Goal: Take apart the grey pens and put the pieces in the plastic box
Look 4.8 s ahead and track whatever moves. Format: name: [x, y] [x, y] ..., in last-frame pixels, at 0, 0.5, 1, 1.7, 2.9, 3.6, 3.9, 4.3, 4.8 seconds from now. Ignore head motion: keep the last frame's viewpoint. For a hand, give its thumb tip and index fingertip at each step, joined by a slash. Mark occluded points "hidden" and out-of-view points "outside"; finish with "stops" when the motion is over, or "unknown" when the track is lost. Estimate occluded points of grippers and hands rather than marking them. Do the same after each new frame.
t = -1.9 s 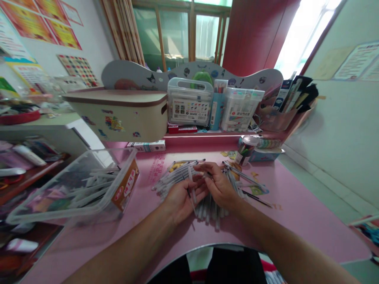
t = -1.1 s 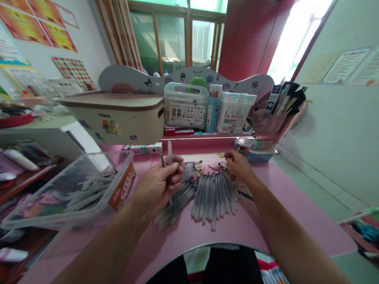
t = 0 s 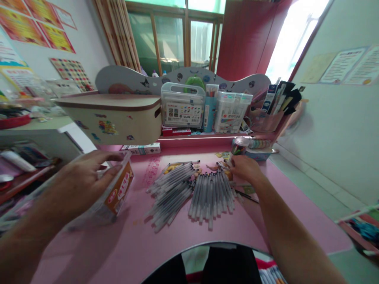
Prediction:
grey pen: hidden [197, 169] [190, 172] [187, 171] [187, 168] [185, 170] [185, 169] [184, 169] [181, 168]
left hand: [121, 165]/[122, 160] [200, 167]/[202, 163] [186, 162]/[187, 166] [178, 158]/[180, 160] [188, 165]/[191, 166] [186, 166]/[188, 167] [187, 166]/[189, 167] [187, 165]/[188, 167] [183, 164]/[185, 166]
right hand: [232, 167]/[233, 167] [201, 171]/[202, 173] [194, 179]/[194, 185] [193, 180]/[193, 181] [202, 165]/[208, 173] [200, 170]/[203, 171] [200, 173]/[204, 172] [199, 172]/[203, 173] [202, 174]/[206, 171]

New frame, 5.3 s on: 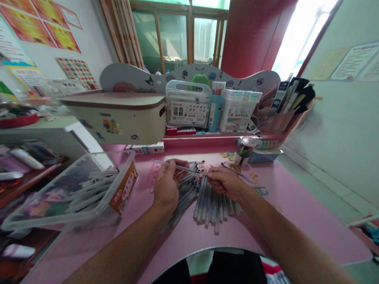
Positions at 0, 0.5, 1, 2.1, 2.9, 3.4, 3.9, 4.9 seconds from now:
grey pen: [175, 166] [185, 174] [194, 189] [190, 184] hidden hidden hidden hidden
grey pen: [239, 174] [239, 174] [239, 174] hidden hidden [217, 157] [211, 159] [193, 165]
thin pen refill: [195, 173] [198, 175] [194, 196] [194, 198] [146, 175] [117, 161] hidden hidden
left hand: [176, 159]/[180, 164] [194, 168]/[193, 171] [198, 183]/[202, 177] [195, 180]/[197, 175] unknown
right hand: [207, 175]/[212, 179] [204, 174]/[206, 179] [213, 178]/[207, 171] [220, 164]/[214, 161] [236, 175]/[236, 172] [221, 161]/[218, 162] [214, 166]/[214, 172] [202, 175]/[202, 184]

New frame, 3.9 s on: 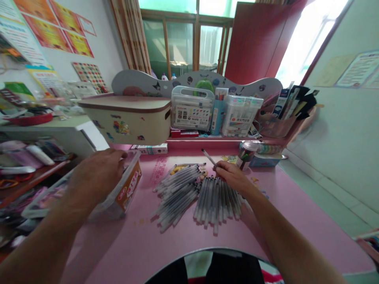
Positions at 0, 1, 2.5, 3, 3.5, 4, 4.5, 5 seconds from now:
grey pen: [213, 162] [195, 166] [192, 168] [192, 182] [194, 168] [191, 169] stops
left hand: [130, 160]/[132, 160] [204, 167]/[202, 168] [200, 168]/[199, 169] [200, 168]/[196, 164] [201, 172]/[204, 166] [196, 164]/[201, 167] stops
right hand: [215, 169]/[215, 174] [204, 176]/[203, 185] [203, 178]/[200, 185] [208, 169]/[209, 178] [212, 166]/[216, 176] [211, 167]/[212, 176] [208, 170]/[209, 178] [209, 169]/[209, 180]

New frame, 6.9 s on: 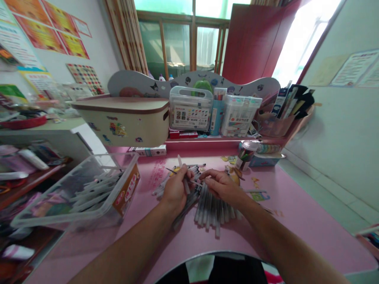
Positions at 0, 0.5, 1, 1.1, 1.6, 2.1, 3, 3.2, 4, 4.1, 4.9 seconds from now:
grey pen: [184, 174] [201, 196] [194, 181] [189, 171] [118, 141] hidden hidden hidden hidden hidden hidden
grey pen: hidden hidden hidden hidden hidden hidden hidden [180, 176] [199, 160] [198, 157] [198, 165]
thin pen refill: [182, 177] [204, 205] [196, 201] [184, 178] [106, 149] hidden hidden hidden hidden hidden hidden
left hand: [188, 166]/[190, 176] [205, 185]/[209, 184] [201, 178]/[204, 176] [196, 171]/[199, 170] [130, 155]/[134, 151] unknown
right hand: [204, 179]/[201, 181] [205, 181]/[200, 184] [219, 167]/[212, 168] [220, 165]/[214, 167] [214, 171]/[211, 171] [215, 172]/[211, 171] [214, 172]/[210, 173] [214, 172]/[210, 173] [207, 176]/[208, 178] [209, 173]/[209, 180] [206, 177]/[209, 187]

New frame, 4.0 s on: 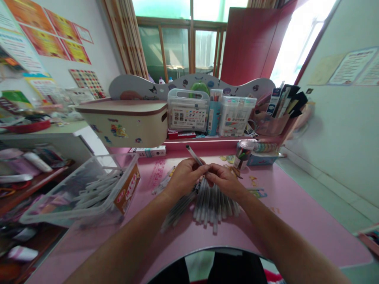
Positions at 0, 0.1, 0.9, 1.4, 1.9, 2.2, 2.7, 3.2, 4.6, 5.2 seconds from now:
grey pen: [197, 159] [195, 156] [196, 164] [194, 163] [193, 162] [195, 172] [191, 187] [197, 174] [191, 163] [191, 163]
left hand: [209, 165]/[208, 169] [205, 161]/[204, 165] [203, 168]/[202, 167] [203, 167]/[200, 168] [202, 165]/[200, 166] [198, 163]/[194, 157] [206, 178]/[208, 181] [208, 174]/[211, 166] [199, 162]/[201, 164] [199, 162]/[201, 165]
right hand: [204, 174]/[205, 177] [206, 171]/[206, 178] [203, 175]/[206, 185] [201, 176]/[203, 185] [200, 175]/[199, 182] [208, 167]/[207, 170] [209, 166]/[213, 179] [215, 161]/[218, 173] [210, 166]/[208, 173] [208, 168]/[210, 177]

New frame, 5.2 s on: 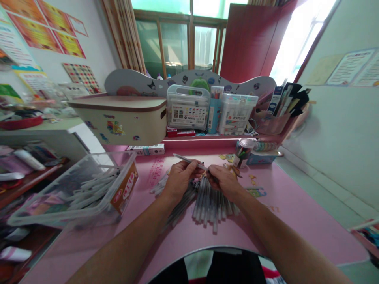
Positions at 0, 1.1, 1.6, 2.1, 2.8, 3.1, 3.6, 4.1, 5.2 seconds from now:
grey pen: [190, 162] [176, 155] [187, 161] [192, 174] [196, 181] [189, 159] [118, 145] hidden hidden
thin pen refill: hidden [195, 167] [199, 164] [197, 186] [198, 190] [187, 174] [103, 148] hidden hidden
left hand: [199, 161]/[200, 163] [185, 154]/[186, 157] [198, 161]/[196, 160] [194, 168]/[196, 170] [202, 175]/[204, 171] [194, 163]/[196, 159] [127, 154]/[129, 152] [117, 169]/[114, 167] [151, 186]/[155, 182]
right hand: [208, 166]/[209, 176] [204, 175]/[209, 179] [205, 170]/[207, 174] [214, 176]/[210, 168] [208, 169]/[205, 165] [216, 162]/[215, 159] [216, 163]/[215, 159] [214, 165]/[215, 160] [214, 167]/[212, 163]

